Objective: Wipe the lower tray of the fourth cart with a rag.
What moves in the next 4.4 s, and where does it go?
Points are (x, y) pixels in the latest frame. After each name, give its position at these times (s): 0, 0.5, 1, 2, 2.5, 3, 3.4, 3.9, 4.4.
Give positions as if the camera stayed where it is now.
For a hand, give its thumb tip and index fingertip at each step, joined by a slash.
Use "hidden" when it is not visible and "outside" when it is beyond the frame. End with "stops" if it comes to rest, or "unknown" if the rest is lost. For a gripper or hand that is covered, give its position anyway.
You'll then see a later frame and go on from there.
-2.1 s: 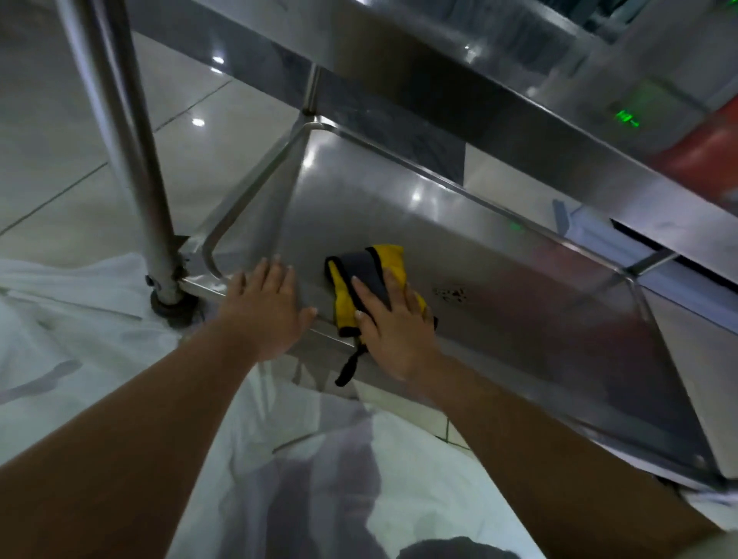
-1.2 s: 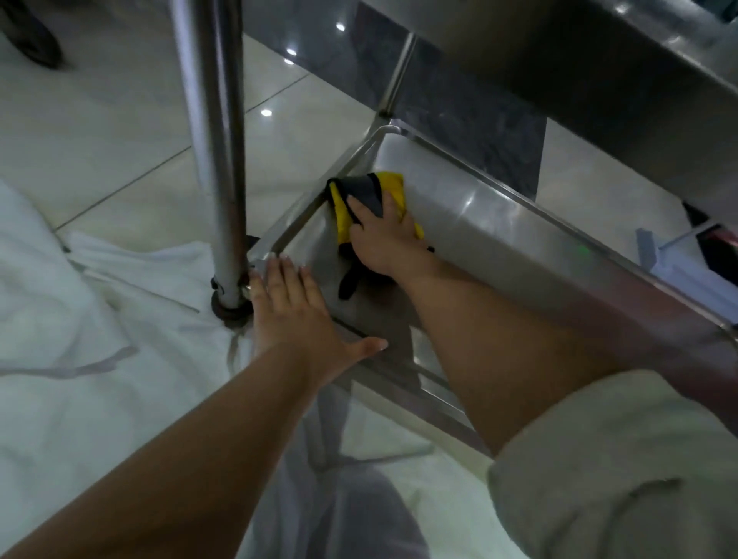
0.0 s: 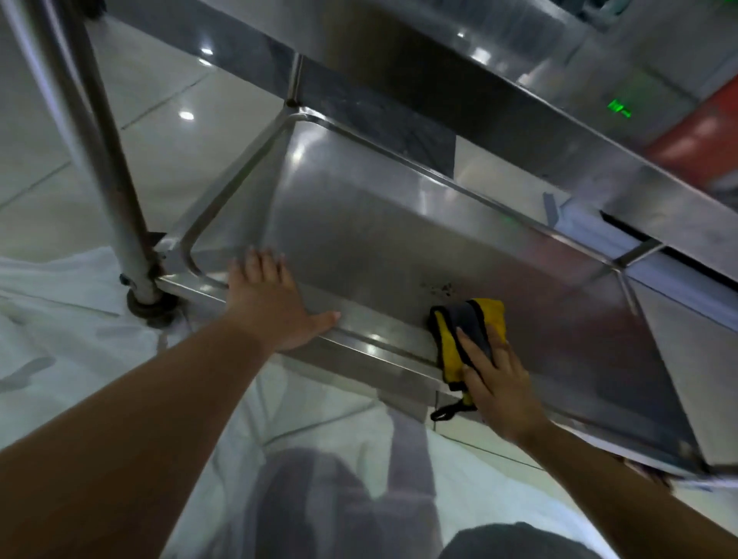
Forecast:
yellow and gray rag: (468, 340) (391, 276) (523, 328) (558, 345) (543, 353) (641, 396) (613, 369) (615, 316) (661, 423)
left hand: (338, 307)/(280, 249) (401, 339)/(347, 268) (412, 344)/(349, 259) (434, 357)/(383, 272) (495, 394)/(449, 307) (532, 364)/(491, 322) (543, 363)/(511, 323) (550, 375)/(517, 332) (547, 380)/(530, 335)
right hand: (464, 364)/(467, 326) (379, 292)/(371, 263) (502, 323)/(515, 305) (536, 339)/(551, 322) (538, 374)/(531, 340) (616, 394)/(624, 372) (608, 392)/(603, 359) (598, 320)/(600, 302) (635, 424)/(644, 401)

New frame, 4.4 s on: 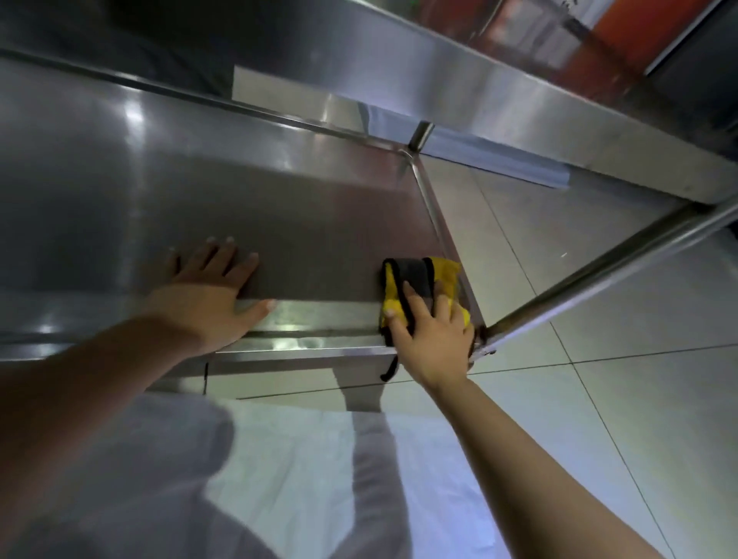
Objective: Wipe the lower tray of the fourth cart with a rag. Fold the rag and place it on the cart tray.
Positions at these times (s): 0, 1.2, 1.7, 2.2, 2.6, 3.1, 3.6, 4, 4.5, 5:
yellow and gray rag: (422, 297) (622, 111) (663, 109) outside hidden hidden hidden hidden hidden hidden
left hand: (272, 296)/(257, 249) (199, 114)/outside (195, 18)/outside outside unknown
right hand: (395, 308)/(408, 279) (529, 239)/(640, 94) (580, 201)/(701, 75) outside unknown

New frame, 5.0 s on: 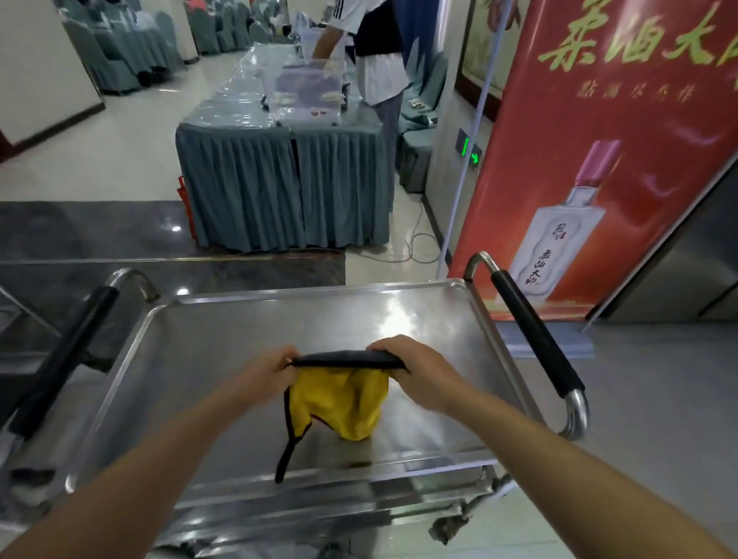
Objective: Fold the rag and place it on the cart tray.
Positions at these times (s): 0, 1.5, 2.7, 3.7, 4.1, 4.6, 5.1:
yellow and gray rag: (340, 390) (350, 350) (351, 379) (340, 266) (355, 345) (354, 365) (355, 359)
left hand: (289, 373)/(297, 373) (296, 397)/(298, 399) (290, 340)/(291, 349) (268, 270)/(267, 265) (287, 374)/(294, 367) (298, 360)/(283, 353) (293, 328)/(289, 331)
right hand: (391, 361)/(368, 351) (424, 380)/(407, 379) (395, 338)/(394, 325) (408, 245)/(408, 246) (426, 361)/(425, 359) (410, 333)/(411, 329) (415, 325)/(416, 327)

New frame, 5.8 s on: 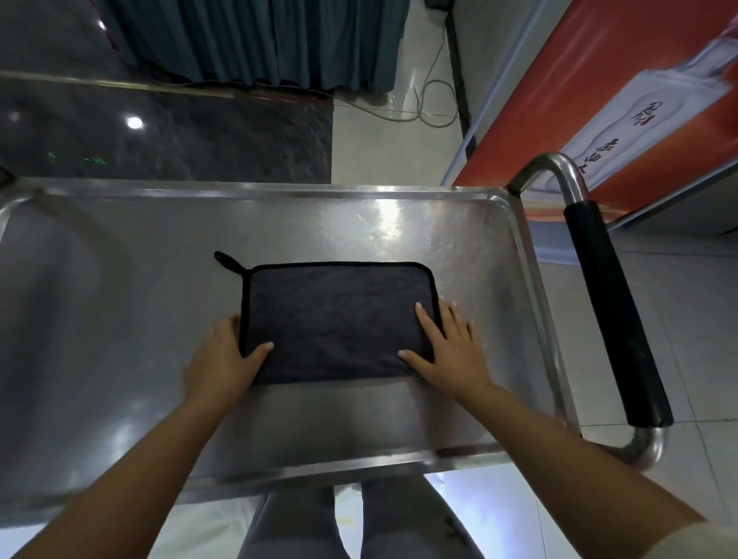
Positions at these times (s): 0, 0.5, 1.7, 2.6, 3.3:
yellow and gray rag: (339, 322) (359, 329) (402, 326) (396, 352) (673, 351)
left hand: (271, 344)/(242, 321) (316, 331)/(313, 323) (390, 295)/(401, 258) (347, 368)/(347, 365) (616, 296)/(639, 285)
right hand: (401, 350)/(419, 302) (415, 344)/(434, 302) (436, 321)/(433, 279) (422, 319)/(421, 305) outside

